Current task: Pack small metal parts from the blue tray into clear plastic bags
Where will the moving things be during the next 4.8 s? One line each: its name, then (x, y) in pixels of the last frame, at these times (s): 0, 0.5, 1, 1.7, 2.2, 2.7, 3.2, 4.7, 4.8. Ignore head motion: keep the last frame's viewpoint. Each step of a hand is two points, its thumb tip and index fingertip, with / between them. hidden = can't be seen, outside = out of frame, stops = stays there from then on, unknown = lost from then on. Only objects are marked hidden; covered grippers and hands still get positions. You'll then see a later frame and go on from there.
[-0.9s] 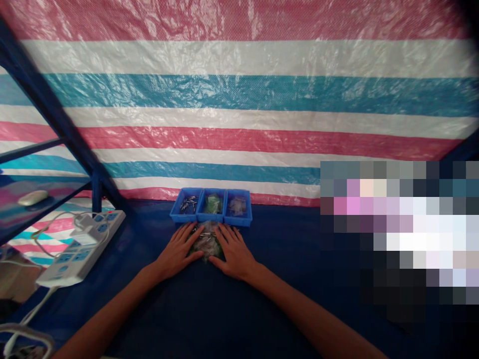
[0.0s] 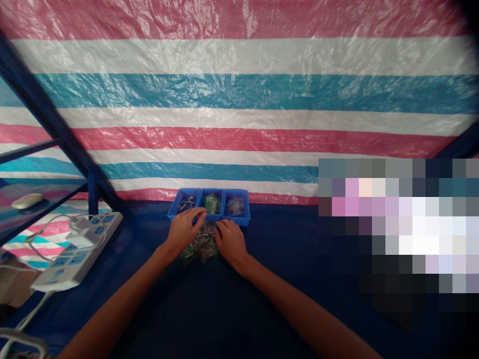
left hand: (204, 216)/(207, 213) (197, 222)/(200, 220) (200, 226)/(203, 224) (200, 226)/(205, 221) (204, 231)/(206, 226) (205, 232)/(206, 229) stops
right hand: (216, 230)/(213, 226) (216, 233)/(213, 233) (213, 235)/(214, 236) (219, 228)/(217, 232) (220, 228)/(218, 231) (222, 227)/(219, 231) (216, 230)/(213, 229) stops

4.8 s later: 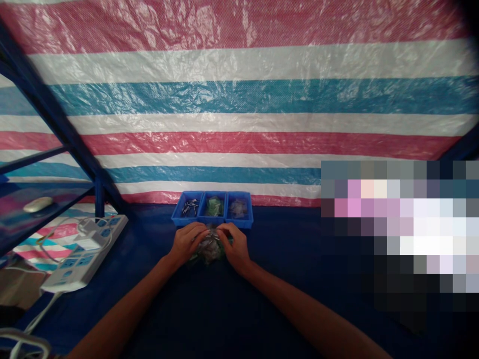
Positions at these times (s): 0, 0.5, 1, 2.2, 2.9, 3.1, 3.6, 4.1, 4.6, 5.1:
left hand: (206, 234)/(209, 233) (204, 234)/(206, 235) (203, 234)/(204, 238) (206, 233)/(212, 223) (202, 230)/(209, 220) (203, 230)/(208, 222) (204, 232)/(210, 225) (208, 234)/(208, 231) stops

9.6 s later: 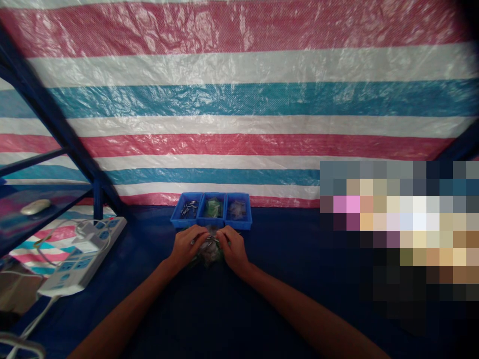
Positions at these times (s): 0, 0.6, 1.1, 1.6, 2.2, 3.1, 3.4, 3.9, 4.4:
left hand: (207, 236)/(208, 235) (204, 234)/(201, 243) (204, 236)/(208, 231) (206, 235)/(211, 227) (205, 232)/(210, 224) (204, 233)/(207, 226) (204, 233)/(208, 227) (207, 233)/(208, 232) (206, 235)/(207, 234)
right hand: (219, 234)/(217, 242) (214, 238)/(215, 241) (215, 237)/(212, 237) (220, 234)/(214, 234) (224, 233)/(217, 232) (217, 237)/(214, 233) (216, 237)/(215, 236) (219, 234)/(216, 235) (216, 236)/(212, 234)

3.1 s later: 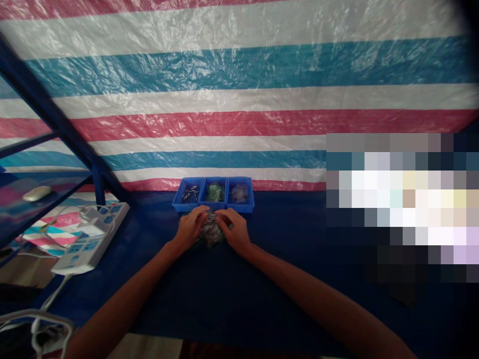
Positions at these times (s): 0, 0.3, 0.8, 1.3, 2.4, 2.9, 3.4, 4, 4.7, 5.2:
left hand: (205, 215)/(208, 209) (205, 216)/(209, 210) (208, 216)/(209, 215) (207, 217)/(207, 216) (207, 216)/(208, 217) (208, 217)/(206, 215) (208, 218)/(208, 214) (206, 217)/(205, 222) (207, 216)/(208, 212) (206, 216)/(207, 218)

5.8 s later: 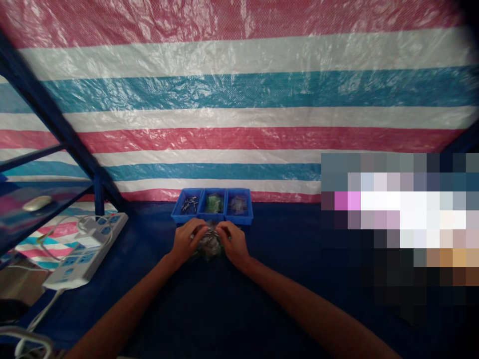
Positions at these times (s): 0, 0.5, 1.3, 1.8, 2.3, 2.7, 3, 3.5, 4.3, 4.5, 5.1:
left hand: (206, 229)/(206, 229) (210, 234)/(208, 227) (209, 232)/(209, 229) (206, 228)/(204, 222) (207, 227)/(205, 216) (205, 228)/(206, 223) stops
right hand: (219, 230)/(216, 233) (222, 228)/(219, 236) (223, 227)/(217, 229) (219, 232)/(215, 225) (218, 233)/(214, 226) (220, 230)/(217, 223) (221, 229)/(219, 222) (221, 230)/(218, 222) (220, 231)/(216, 226) stops

